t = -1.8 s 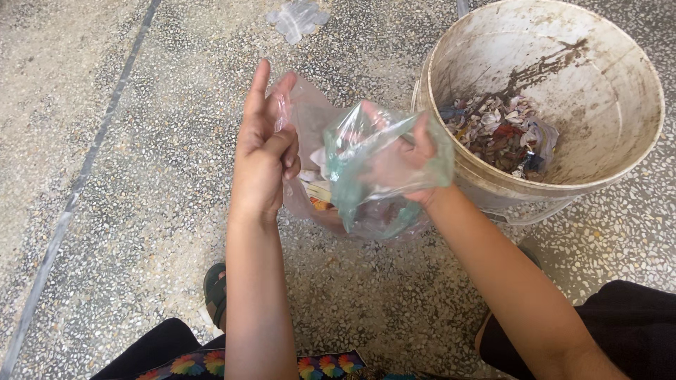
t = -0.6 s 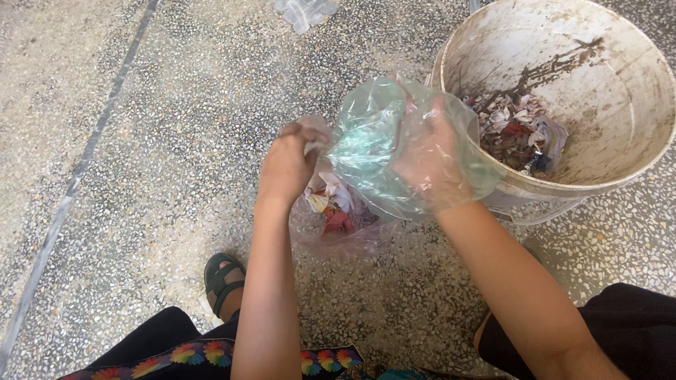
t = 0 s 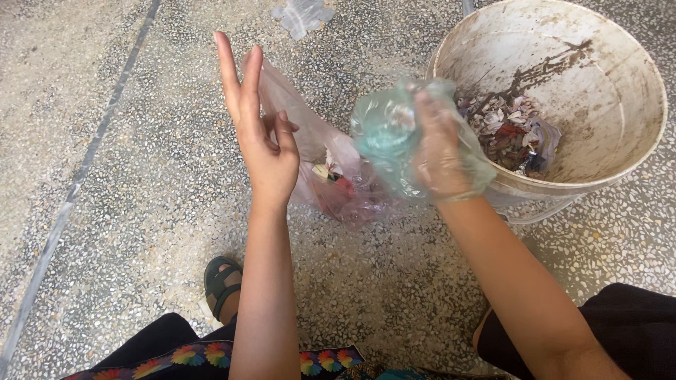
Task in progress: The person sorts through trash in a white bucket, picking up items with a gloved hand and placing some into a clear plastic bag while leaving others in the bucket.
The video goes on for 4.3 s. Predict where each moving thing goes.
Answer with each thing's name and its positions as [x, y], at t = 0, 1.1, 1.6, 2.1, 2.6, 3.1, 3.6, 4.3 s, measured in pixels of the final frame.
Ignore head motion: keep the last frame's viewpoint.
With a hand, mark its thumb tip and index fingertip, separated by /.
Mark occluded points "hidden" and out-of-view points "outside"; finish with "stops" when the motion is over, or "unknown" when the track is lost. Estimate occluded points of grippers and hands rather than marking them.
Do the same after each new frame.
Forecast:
pink translucent plastic bag: [327, 164] [317, 169] [302, 223] stops
white paper scrap: [332, 166] hidden hidden hidden hidden hidden [347, 183] [347, 183]
left hand: [269, 114]/[258, 58] [231, 137]/[234, 71] [342, 111]/[311, 89] [485, 199]/[486, 186] [463, 200]/[441, 137] [463, 194]/[459, 162] [587, 211]/[607, 150] [560, 190]/[566, 170]
right hand: [420, 91]/[394, 89] [381, 112]/[388, 100] [433, 122]/[432, 60] [423, 102]/[437, 67] [458, 103]/[451, 63] [537, 43]/[544, 4] [579, 8]/outside [484, 115]/[483, 116]

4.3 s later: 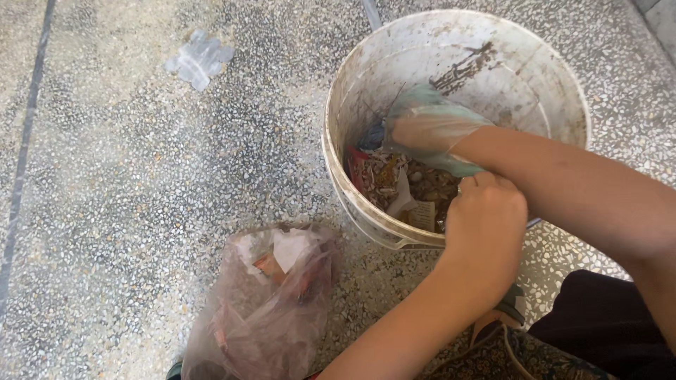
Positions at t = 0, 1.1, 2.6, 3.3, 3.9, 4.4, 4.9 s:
pink translucent plastic bag: [266, 301] [266, 301] [303, 304] [297, 260] [290, 275] [271, 277] [273, 296]
yellow-green fruit peel: hidden [392, 140] [333, 155] [294, 186] [299, 197] [305, 198] [315, 197]
left hand: [495, 218]/[494, 196] [496, 216]/[501, 190] [295, 288]/[286, 270] [264, 210]/[235, 174] [257, 241]/[196, 171] [228, 226]/[169, 173] [188, 227]/[207, 206]
right hand: [404, 143]/[404, 142] [413, 121]/[404, 118] [395, 198]/[370, 150] [359, 218]/[339, 174] [359, 223]/[339, 179] [371, 226]/[351, 182] [379, 229]/[357, 183]

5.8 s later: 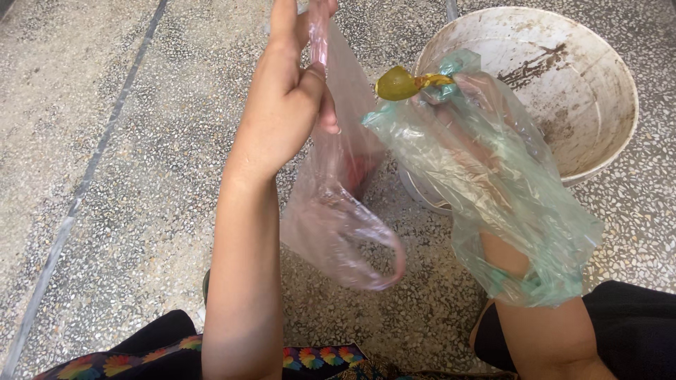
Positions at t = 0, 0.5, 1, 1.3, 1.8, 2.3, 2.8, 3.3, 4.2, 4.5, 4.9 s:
pink translucent plastic bag: [340, 174] [335, 176] [322, 185] [337, 194] [363, 180] [386, 167] [385, 159] [383, 145] [357, 169] [335, 175] [324, 187]
yellow-green fruit peel: [401, 83] [342, 129] hidden hidden hidden hidden hidden hidden hidden hidden hidden
left hand: [311, 76]/outside [316, 99]/outside [303, 112]/[312, 15] [303, 114]/[315, 32] [335, 137]/[353, 62] [369, 117]/[393, 61] [383, 103]/[408, 64] [374, 89]/[398, 48] [308, 108]/[300, 40] [307, 122]/[303, 40] [301, 132]/[298, 50]
right hand: [452, 116]/[440, 83] [400, 151]/[393, 110] [376, 139]/[362, 124] [394, 109]/[379, 94] [533, 53]/[531, 51] [478, 107]/[486, 110] [431, 133]/[433, 130] [427, 144]/[430, 142] [435, 106]/[423, 83] [347, 170]/[344, 158] [348, 194]/[339, 176]

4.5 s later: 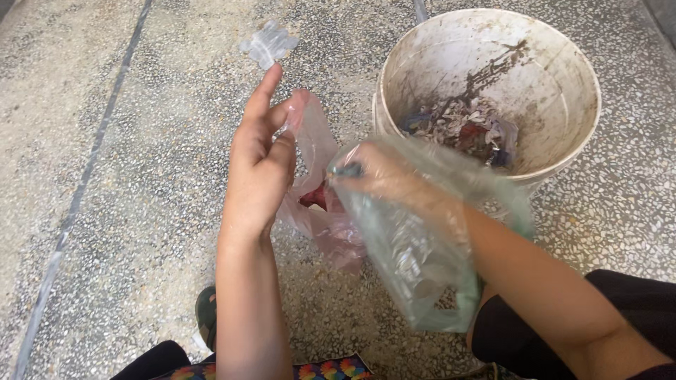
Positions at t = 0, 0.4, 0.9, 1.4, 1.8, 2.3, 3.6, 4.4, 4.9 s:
pink translucent plastic bag: [319, 195] [309, 208] [333, 217] [339, 198] [341, 176] [339, 178] [319, 204] [343, 205] [349, 184]
left hand: [287, 146]/[275, 68] [281, 156]/[271, 78] [284, 154]/[274, 77] [299, 149]/[293, 78] [301, 146]/[299, 73] [295, 148]/[293, 78] [278, 166]/[266, 74] [286, 160]/[273, 77] [313, 159]/[308, 78]
right hand: [333, 186]/[329, 175] [338, 208]/[328, 190] [391, 162]/[374, 146] [461, 107]/[454, 101] [448, 126]/[443, 123] [447, 135]/[445, 132] [330, 195]/[320, 179] [472, 71]/[476, 39] [447, 125]/[445, 123]

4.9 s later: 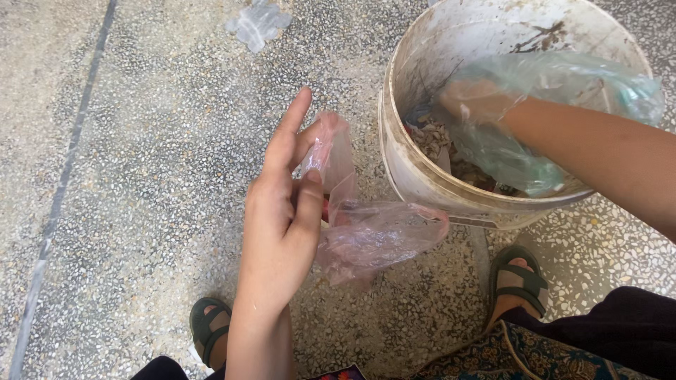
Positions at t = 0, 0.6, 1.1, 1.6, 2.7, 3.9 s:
pink translucent plastic bag: [354, 222] [354, 196] [357, 193] [357, 203] [345, 247] [327, 267]
red ketchup packet: [402, 127] [402, 127] [405, 130] [407, 133] [439, 73] [333, 256]
left hand: [308, 191]/[298, 92] [315, 173]/[310, 88] [312, 172]/[305, 89] [302, 171]/[295, 84] [277, 193]/[260, 114] [283, 223]/[266, 130]
right hand: [451, 116]/[448, 113] [430, 144]/[427, 142] [406, 134]/[400, 124] [416, 112]/[412, 110] [490, 38]/[498, 28] [341, 212]/[347, 202]

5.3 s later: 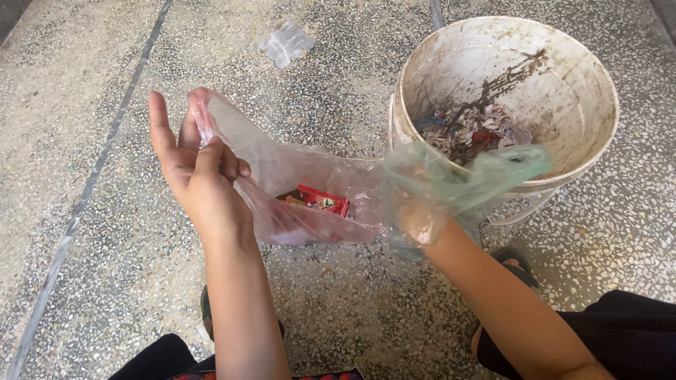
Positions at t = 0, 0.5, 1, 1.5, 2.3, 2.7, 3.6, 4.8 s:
pink translucent plastic bag: [301, 192] [341, 203] [369, 206] [372, 175] [370, 177] [377, 190] [351, 209] [376, 200]
red ketchup packet: [317, 202] [333, 209] [352, 199] [353, 159] [345, 160] [345, 180] [346, 201] hidden
left hand: [217, 143]/[148, 98] [260, 141]/[217, 83] [302, 139]/[259, 71] [321, 128]/[289, 69] [314, 135]/[290, 78] [307, 145]/[276, 69] [319, 162]/[292, 68] [337, 164]/[322, 80]
right hand: [379, 184]/[374, 158] [506, 215]/[485, 146] [505, 97]/[496, 94] [475, 124]/[478, 123] [465, 125]/[463, 124] [471, 77]/[459, 73] [355, 183]/[351, 174] [500, 32]/[498, 24]

